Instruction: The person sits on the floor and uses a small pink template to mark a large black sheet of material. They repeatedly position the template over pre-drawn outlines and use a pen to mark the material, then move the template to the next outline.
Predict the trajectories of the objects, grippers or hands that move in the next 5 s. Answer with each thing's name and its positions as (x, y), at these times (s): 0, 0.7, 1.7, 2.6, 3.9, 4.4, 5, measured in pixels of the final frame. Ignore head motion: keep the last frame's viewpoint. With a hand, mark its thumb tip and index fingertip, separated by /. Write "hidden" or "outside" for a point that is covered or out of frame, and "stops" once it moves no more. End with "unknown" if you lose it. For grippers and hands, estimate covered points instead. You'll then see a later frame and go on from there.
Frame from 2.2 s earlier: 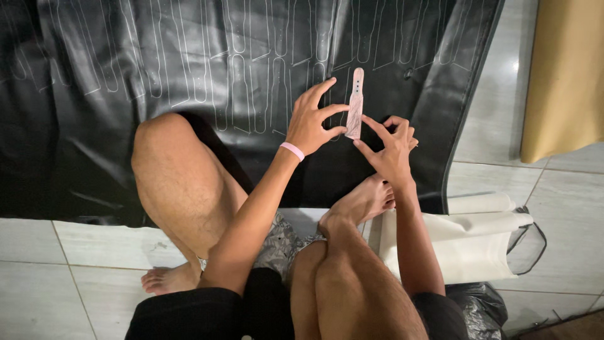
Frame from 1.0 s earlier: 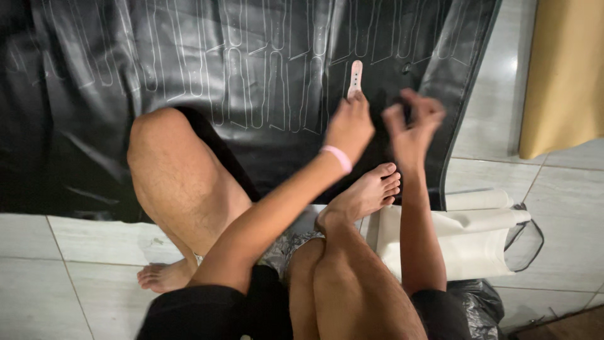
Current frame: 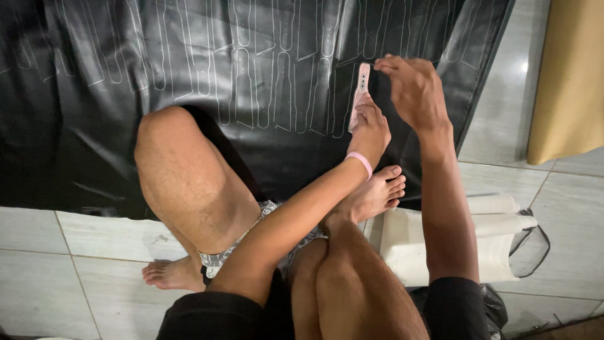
pink strap template with holes: (360, 96) (362, 101) (361, 94) (382, 108) (377, 99) (380, 90) (380, 97)
thin marking pen: (374, 64) (358, 138) (376, 79) hidden hidden hidden hidden
left hand: (369, 123)/(369, 106) (351, 121)/(355, 111) (350, 123)/(368, 112) (368, 123)/(374, 114) (366, 131)/(370, 101) (374, 126)/(376, 101) (374, 128)/(388, 112)
right hand: (395, 70)/(383, 66) (375, 155)/(367, 146) (390, 81)/(384, 77) (393, 137)/(402, 116) (371, 136)/(387, 105) (392, 122)/(409, 97) (390, 136)/(381, 132)

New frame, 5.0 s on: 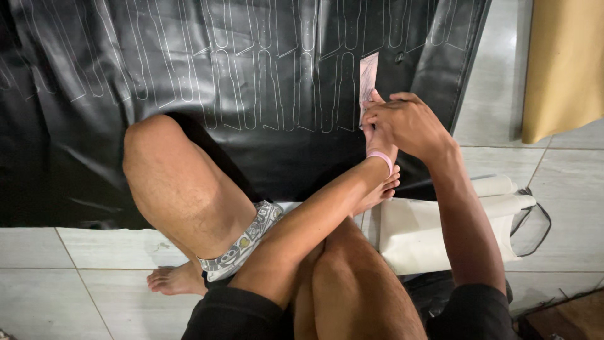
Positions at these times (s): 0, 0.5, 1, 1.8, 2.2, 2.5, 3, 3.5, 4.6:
pink strap template with holes: (367, 85) (367, 87) (368, 85) (367, 86) (366, 86) (365, 86) (391, 99) (385, 93) (383, 90)
thin marking pen: hidden (368, 59) (370, 85) (373, 123) (372, 117) (374, 111) hidden hidden hidden
left hand: (363, 117)/(377, 100) (373, 121)/(378, 100) (360, 118)/(367, 99) (360, 123)/(363, 99) (356, 121)/(362, 99) (357, 113)/(362, 92) (383, 142)/(389, 124) (363, 121)/(373, 103) (362, 122)/(373, 103)
right hand: (379, 125)/(370, 122) (393, 60)/(382, 61) (393, 120)/(382, 105) (390, 132)/(383, 127) (393, 126)/(383, 121) (395, 118)/(386, 115) (428, 122)/(425, 118) (381, 135)/(393, 108) (378, 132)/(391, 106)

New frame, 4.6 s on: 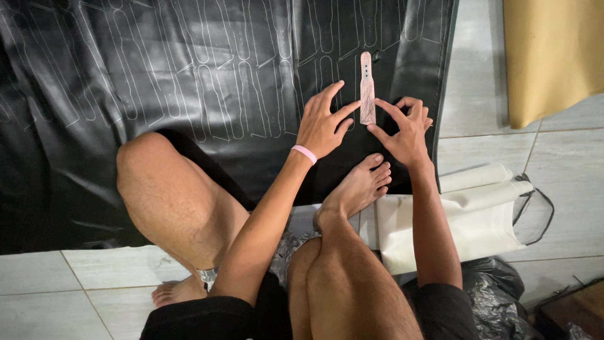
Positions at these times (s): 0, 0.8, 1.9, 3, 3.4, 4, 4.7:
pink strap template with holes: (367, 89) (367, 89) (366, 87) (367, 89) (368, 89) (370, 86) (285, 44)
thin marking pen: hidden hidden (371, 61) (387, 127) (375, 79) (376, 66) hidden
left hand: (350, 122)/(359, 102) (359, 117)/(361, 103) (375, 119)/(377, 101) (360, 114)/(367, 105) (365, 116)/(369, 103) (366, 119)/(380, 105) (300, 85)/(294, 60)
right hand: (367, 130)/(377, 103) (369, 130)/(379, 104) (392, 62)/(381, 59) (406, 135)/(396, 133) (397, 86)/(387, 85) (401, 69)/(392, 67) (402, 100)/(412, 72)

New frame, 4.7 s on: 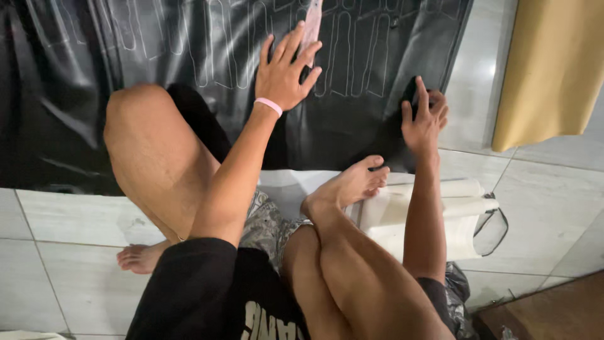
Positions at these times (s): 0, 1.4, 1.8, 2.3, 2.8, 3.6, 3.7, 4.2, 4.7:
pink strap template with holes: (311, 26) (399, 65) (396, 63) (397, 63) (399, 49) (398, 60) (397, 60) (398, 52) (398, 61)
thin marking pen: hidden hidden hidden hidden hidden hidden hidden (427, 23) (394, 104)
left hand: (318, 71)/(317, 44) (378, 92)/(379, 65) (384, 95)/(388, 64) (384, 97)/(388, 65) (394, 86)/(395, 64) (388, 95)/(400, 76) (387, 93)/(402, 72) (406, 85)/(404, 73) (387, 95)/(395, 69)
right hand: (404, 106)/(420, 82) (392, 108)/(406, 78) (389, 108)/(401, 79) (389, 108)/(401, 80) (417, 86)/(433, 60) (412, 74)/(409, 68) (422, 46)/(416, 42) (454, 33)/(441, 28) (416, 120)/(407, 114)

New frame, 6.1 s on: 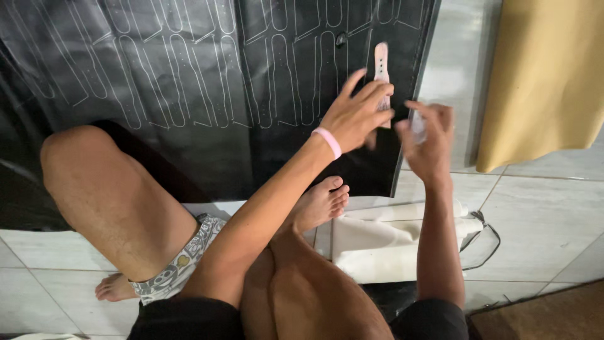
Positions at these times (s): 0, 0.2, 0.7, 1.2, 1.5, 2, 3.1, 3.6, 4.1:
pink strap template with holes: (381, 80) (380, 83) (380, 74) (380, 74) (380, 75) (380, 69) (381, 63) (380, 72) (379, 69)
thin marking pen: hidden hidden hidden hidden hidden hidden hidden (378, 119) (388, 60)
left hand: (379, 138)/(389, 114) (373, 121)/(368, 96) (365, 111)/(369, 81) (365, 113)/(370, 82) (367, 112)/(368, 83) (371, 105)/(385, 85) (375, 99)/(376, 86) (365, 94)/(375, 82) (364, 97)/(377, 86)
right hand: (406, 127)/(413, 109) (380, 128)/(393, 103) (379, 123)/(389, 101) (379, 123)/(388, 102) (379, 123)/(389, 102) (399, 110)/(384, 108) (412, 104)/(401, 88) (407, 131)/(394, 128) (417, 64)/(404, 61)

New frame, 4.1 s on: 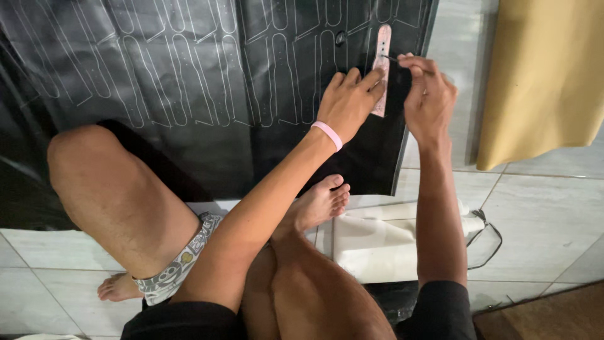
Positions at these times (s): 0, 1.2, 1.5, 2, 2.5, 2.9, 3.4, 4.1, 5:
pink strap template with holes: (381, 68) outside outside stops
left hand: (367, 97)/(379, 85) outside (30, 4)/outside (70, 17)/(35, 22) (103, 34)/(71, 35) (123, 44)/(88, 42) (138, 52)/(117, 56) (133, 52)/(100, 51) (137, 55)/(113, 57)
right hand: (419, 62)/(407, 60) (371, 58)/(386, 42) (347, 15)/outside outside outside outside outside outside outside

